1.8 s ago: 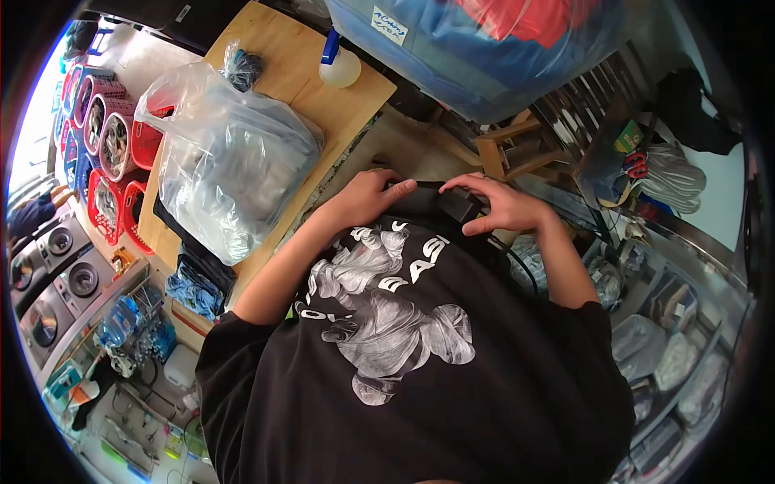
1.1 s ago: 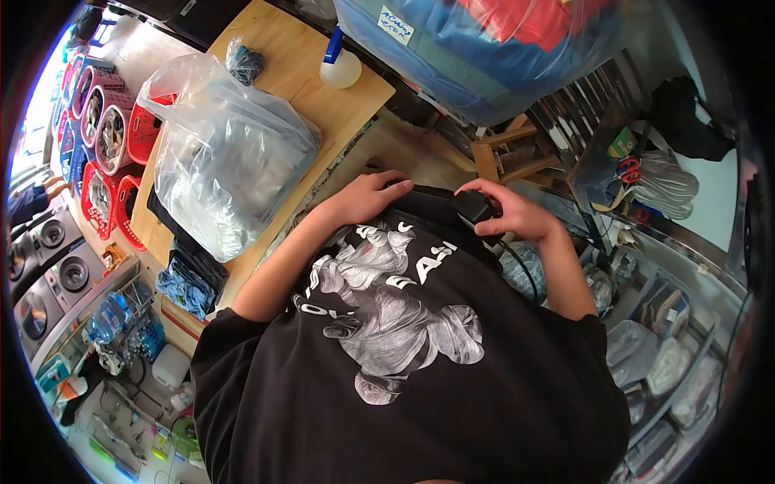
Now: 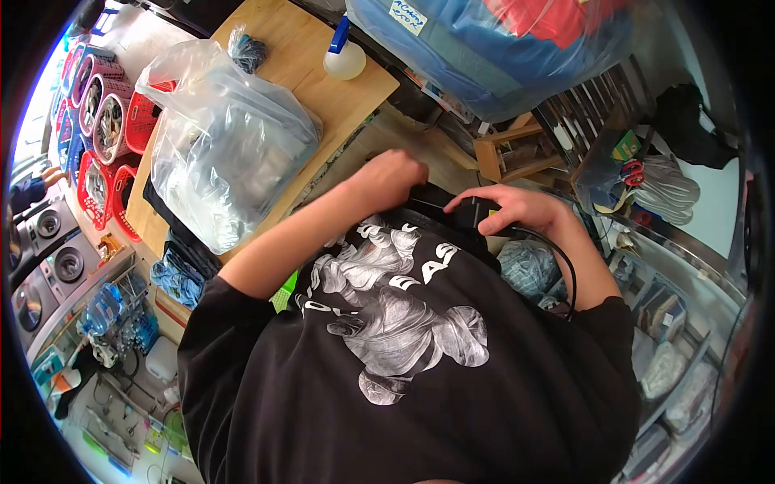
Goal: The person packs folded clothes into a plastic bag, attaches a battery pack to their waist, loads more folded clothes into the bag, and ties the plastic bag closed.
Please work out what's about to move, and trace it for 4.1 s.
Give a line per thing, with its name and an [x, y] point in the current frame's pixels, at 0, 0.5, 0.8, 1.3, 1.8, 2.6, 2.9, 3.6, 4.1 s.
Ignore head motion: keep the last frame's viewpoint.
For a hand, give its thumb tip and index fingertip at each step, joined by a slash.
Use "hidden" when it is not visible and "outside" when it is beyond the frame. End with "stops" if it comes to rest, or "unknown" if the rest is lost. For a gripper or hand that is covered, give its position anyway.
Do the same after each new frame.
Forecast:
black battery pack: [473, 213] [469, 216] [468, 222] [470, 222] [471, 218] [452, 207] [433, 201] [429, 199] [456, 216]
left hand: [410, 183]/[418, 180] [417, 180]/[421, 179] [422, 180]/[421, 175] [442, 185]/[441, 180] [451, 179]/[449, 176] [429, 181]/[439, 176] [427, 181]/[440, 166] [431, 219]/[441, 190] [463, 237]/[465, 208]
right hand: [479, 236]/[449, 212] [466, 244]/[445, 201] [465, 252]/[445, 203] [473, 255]/[451, 204] [468, 253]/[457, 198] [471, 241]/[435, 182] [451, 228]/[433, 178] [466, 229]/[469, 203] [497, 222]/[500, 214]

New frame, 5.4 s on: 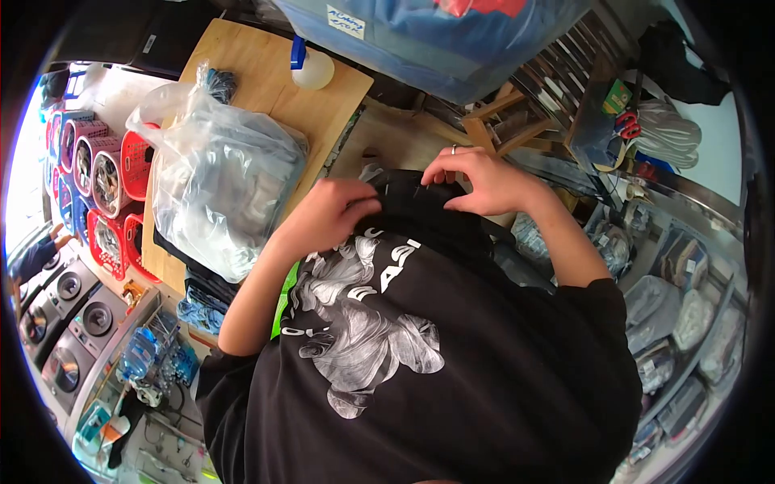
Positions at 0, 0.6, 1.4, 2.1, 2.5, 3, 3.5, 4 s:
left hand: [376, 207]/[374, 201] [334, 217]/[345, 212] [339, 220]/[344, 213] [384, 204]/[381, 193] [448, 203]/[448, 198] [455, 208]/[452, 204] [490, 223]/[481, 204] [234, 295]/[256, 276]
right hand: [445, 203]/[435, 188] [360, 221]/[356, 212] [357, 213]/[354, 207] [466, 189]/[464, 183] [501, 231]/[500, 226] [511, 252]/[511, 247] [521, 246]/[517, 236] [360, 203]/[362, 201]

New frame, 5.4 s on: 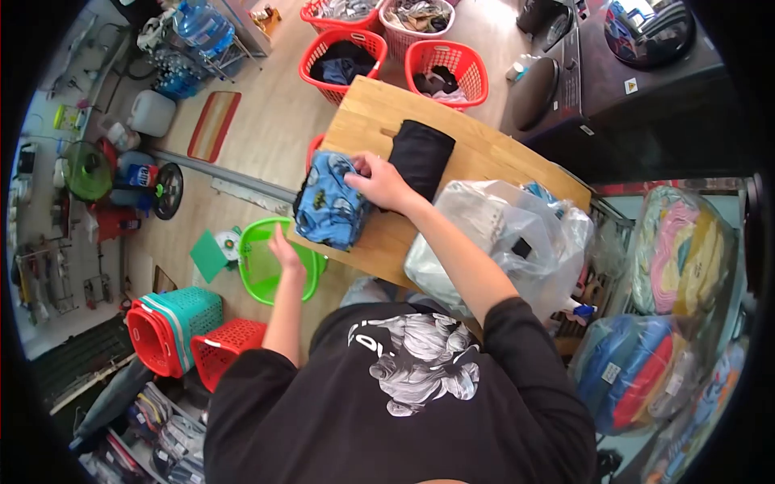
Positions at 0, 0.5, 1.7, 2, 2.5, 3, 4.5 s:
large clear plastic bag of folded clothes: [499, 248] [497, 252] [469, 249] [459, 241] [472, 245] [469, 241] [503, 264]
left hand: [278, 224]/[277, 226] [445, 256]/[457, 246] [436, 294]/[445, 268] [396, 281]/[407, 264] [450, 240]/[436, 215] [442, 196]/[456, 185] [407, 181]/[405, 193]
right hand: [354, 177]/[358, 162] [521, 227]/[522, 227] [514, 333]/[517, 330] [504, 325]/[505, 325] [527, 305]/[531, 289] [551, 246]/[554, 241] [425, 150]/[435, 139]

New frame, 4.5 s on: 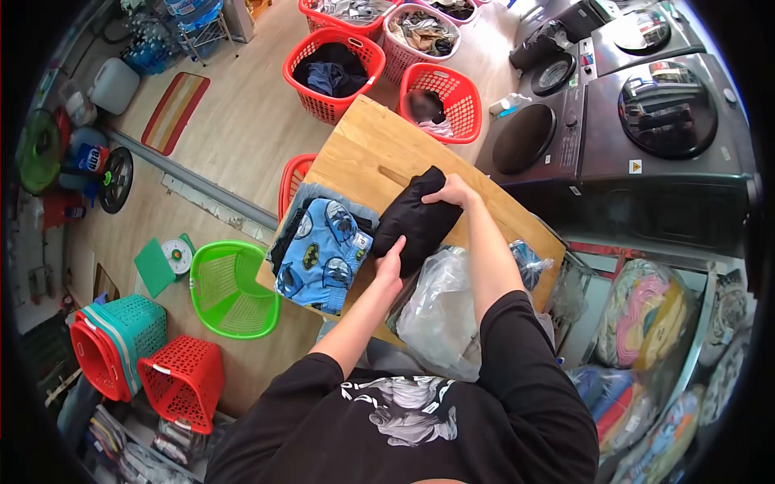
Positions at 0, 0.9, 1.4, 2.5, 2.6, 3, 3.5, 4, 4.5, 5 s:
large clear plastic bag of folded clothes: [451, 312] [451, 312] [451, 312] [482, 305] [483, 306] [482, 307] [485, 313] [491, 321] [475, 317] [471, 315]
folded black garment: [418, 221] [485, 349] [466, 320] [451, 327] [452, 327] [462, 329] [464, 331] [468, 333] [466, 330] [464, 324]
left hand: [405, 235]/[395, 242] [500, 315]/[490, 294] [501, 300]/[500, 274] [396, 324]/[402, 311] [402, 330]/[411, 313] [407, 325]/[397, 300] [407, 356]/[411, 325] [454, 340]/[462, 301] [442, 293]/[439, 267] [411, 309]/[403, 305]
right hand: [426, 199]/[435, 186] [512, 377]/[505, 365] [459, 360]/[453, 352] [429, 311]/[469, 282] [430, 311]/[470, 284] [421, 339]/[457, 304] [429, 335]/[458, 299] [475, 296]/[498, 277] [477, 302]/[506, 290] [463, 348]/[474, 341]

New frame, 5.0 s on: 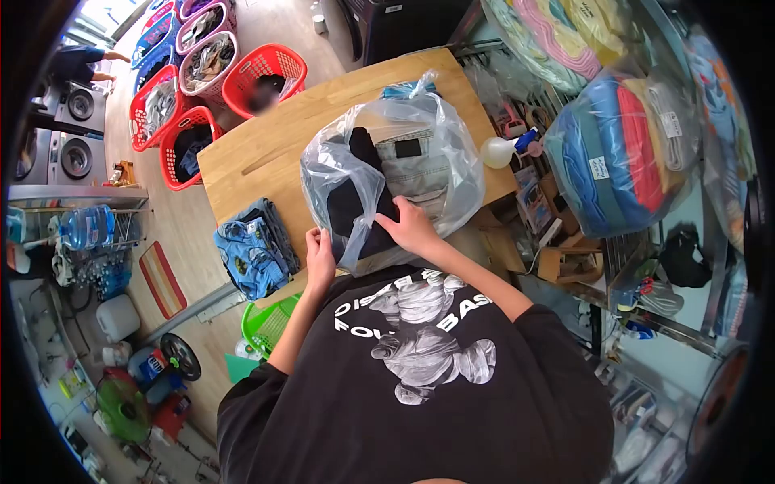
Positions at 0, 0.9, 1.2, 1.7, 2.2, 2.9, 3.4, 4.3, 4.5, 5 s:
large clear plastic bag of folded clothes: [392, 181] [364, 182] [364, 182] [364, 182] [364, 182] [364, 182] [364, 182] [374, 179] [377, 173] [377, 173]
stack of folded clothes with blue Batman print on top: [256, 249] [252, 257] [264, 253] [264, 252] [279, 265] [244, 303] [419, 166] [443, 168] [442, 168] [429, 158]
left hand: [321, 229]/[323, 231] [244, 293]/[254, 293] [253, 285]/[263, 281] [253, 290]/[263, 286] [251, 313]/[257, 286] [215, 365]/[211, 325] [386, 237]/[391, 219] [416, 218]/[433, 215] [412, 232]/[426, 237] [437, 162]/[405, 131]
right hand: [381, 216]/[395, 201] [231, 250]/[216, 220] [243, 249]/[241, 233] [238, 246]/[235, 232] [247, 237]/[265, 222] [208, 238]/[229, 216] [409, 108]/[403, 114] [417, 94]/[413, 91] [498, 123]/[489, 119] [458, 140]/[454, 132]

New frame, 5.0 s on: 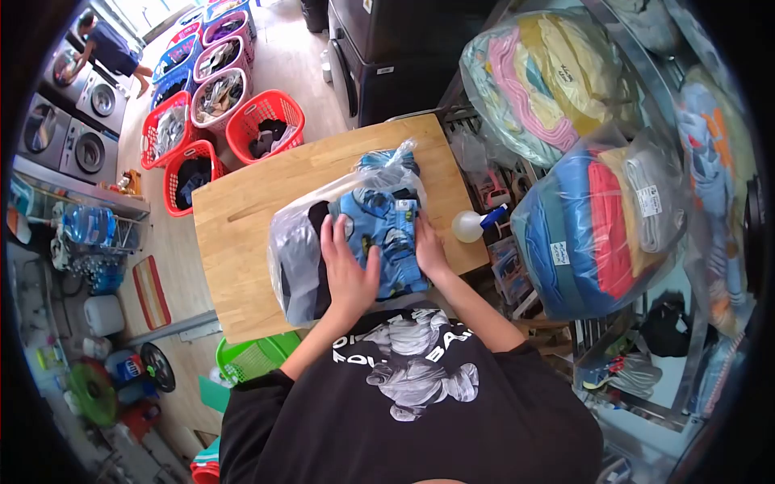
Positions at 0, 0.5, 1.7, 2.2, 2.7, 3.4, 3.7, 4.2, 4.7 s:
large clear plastic bag of folded clothes: [333, 244] [333, 244] [331, 266] [336, 258] [347, 245] [356, 250] [359, 251] [358, 249] [358, 258]
stack of folded clothes with blue Batman print on top: [379, 240] [390, 232] [371, 253] [376, 247] [387, 237] stops
small tied plastic bag of blue items: [385, 163] [377, 165] [311, 254] stops
left hand: [377, 249]/[347, 218] [410, 233]/[396, 197] [253, 269]/[246, 247] [400, 258]/[390, 222] [434, 260]/[424, 221] stops
right hand: [415, 220]/[417, 210] [391, 158]/[387, 151] [304, 277]/[316, 265] [391, 242]/[385, 215] [444, 215]/[443, 217] [446, 239]/[448, 240] [440, 250]/[439, 244] [445, 263]/[438, 251] [460, 289]/[454, 292]

